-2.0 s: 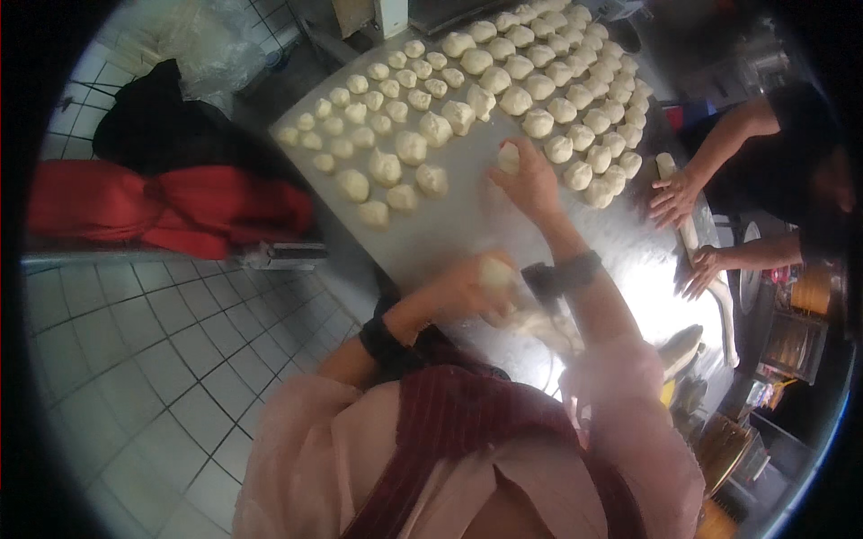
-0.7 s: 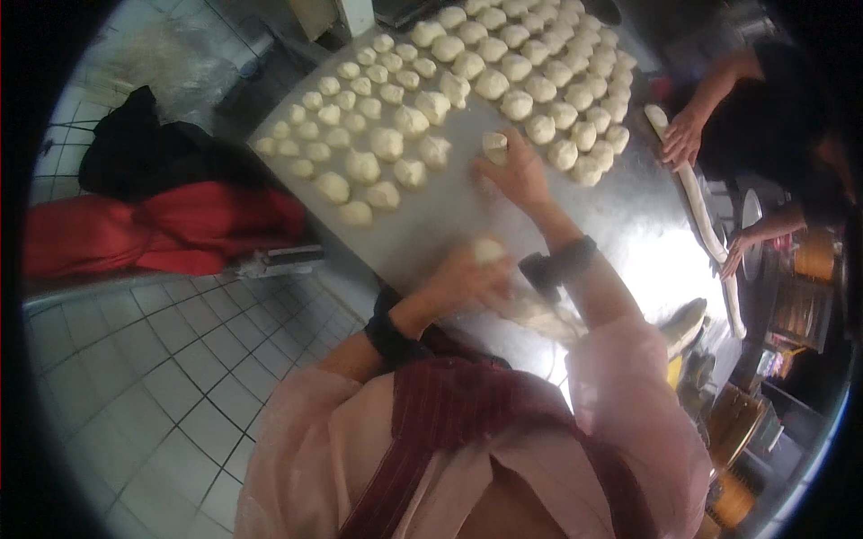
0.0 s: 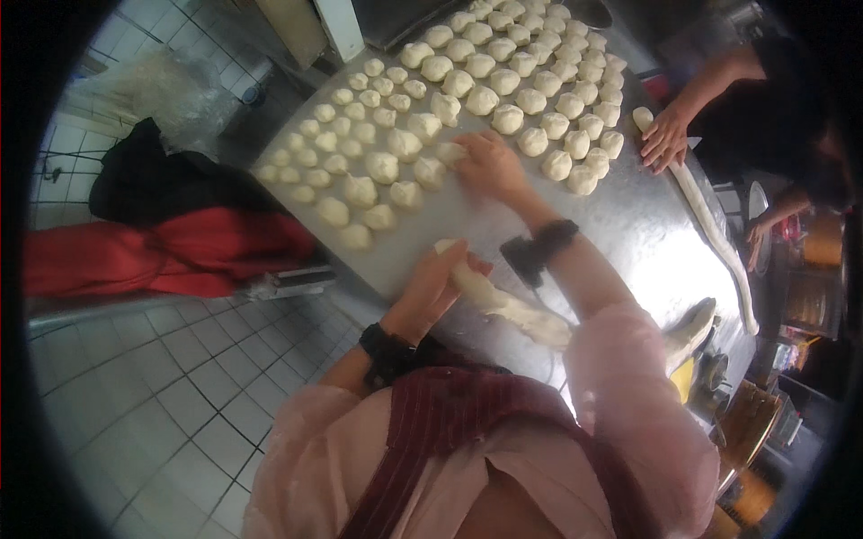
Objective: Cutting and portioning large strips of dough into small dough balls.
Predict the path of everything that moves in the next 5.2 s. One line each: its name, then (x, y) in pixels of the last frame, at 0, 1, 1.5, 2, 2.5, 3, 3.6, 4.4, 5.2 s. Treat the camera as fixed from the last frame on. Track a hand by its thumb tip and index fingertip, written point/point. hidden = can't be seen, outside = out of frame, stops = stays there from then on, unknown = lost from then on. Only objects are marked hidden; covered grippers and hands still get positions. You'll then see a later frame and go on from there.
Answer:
thick dough strip: (502, 302) (546, 326) (489, 300) (492, 301) (507, 306) (456, 334) (479, 353) (452, 349) (499, 337)
dough ball: hidden (495, 187) (465, 127) (472, 129) stops
dough ball: hidden hidden hidden hidden hidden hidden (422, 202) (393, 267) (393, 267)
left hand: (461, 243)/(469, 251) (535, 314)/(530, 312) (454, 250)/(455, 257) (451, 242)/(459, 242) (503, 314)/(505, 265) (473, 331)/(479, 301) (489, 349)/(490, 334) (416, 308)/(424, 301) (514, 351)/(512, 329)
right hand: (458, 166)/(458, 135) (495, 210)/(499, 179) (471, 135)/(470, 113) (489, 236)/(481, 202) (479, 296)/(483, 263) (433, 318)/(426, 266) (421, 226)/(420, 185) (418, 287)/(408, 249) (450, 237)/(450, 203)

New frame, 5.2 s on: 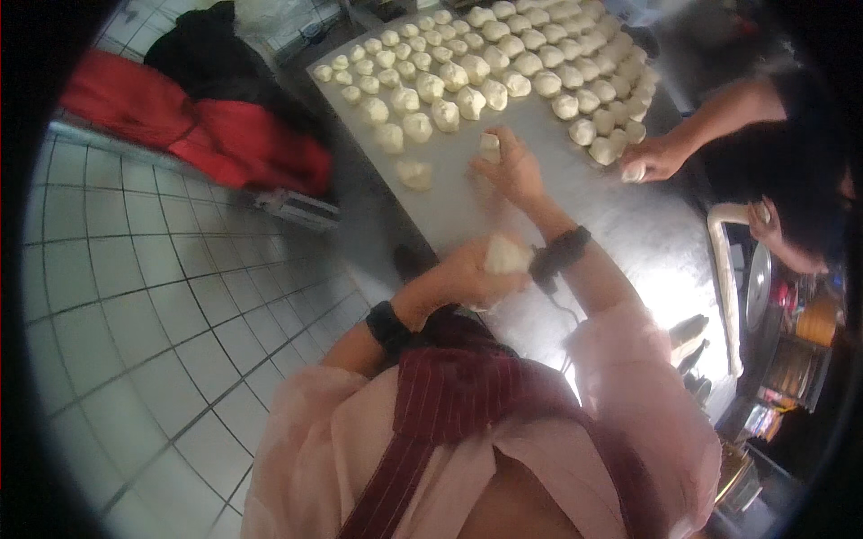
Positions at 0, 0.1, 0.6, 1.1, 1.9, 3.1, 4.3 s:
thick dough strip: (502, 267) (461, 255) (469, 243) (522, 243) (470, 237) (476, 224) (522, 237)
dough ball: (489, 146) (465, 156) (445, 161) stops
left hand: (513, 284)/(516, 263) (477, 230)/(480, 221) (474, 205)/(480, 194) (528, 276)/(541, 225) (481, 203)/(481, 209) (497, 201)/(493, 198) (524, 263)/(532, 242)
right hand: (475, 170)/(483, 140) (461, 170)/(466, 137) (483, 207)/(484, 167) (517, 246)/(530, 213) (463, 163)/(470, 132) (489, 145)/(497, 120) (529, 152)/(544, 132)

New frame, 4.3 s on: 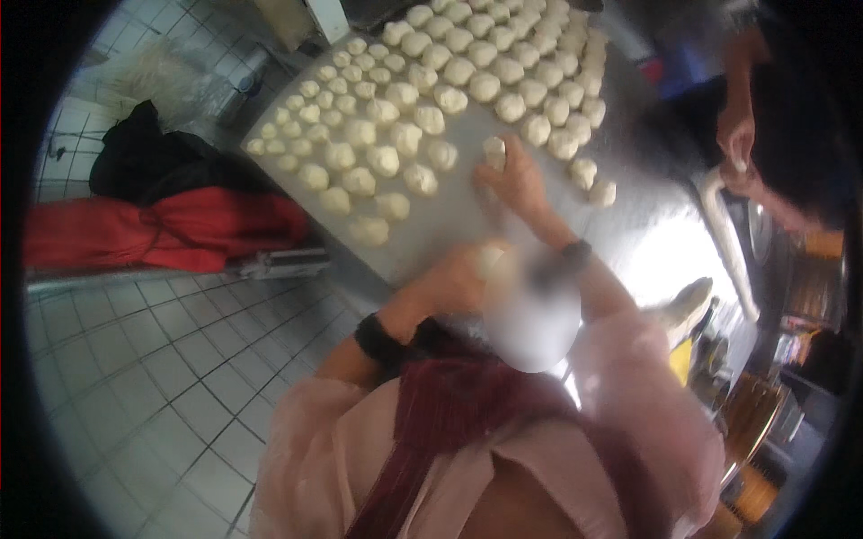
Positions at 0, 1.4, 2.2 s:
thick dough strip: (494, 264) (469, 219) (506, 254)
dough ball: (495, 152) (469, 142) (469, 142)
left hand: (501, 291)/(505, 266) (478, 245)/(468, 191) (509, 284)/(518, 263)
right hand: (484, 166)/(495, 139) (460, 236)/(464, 205) (495, 146)/(508, 118)

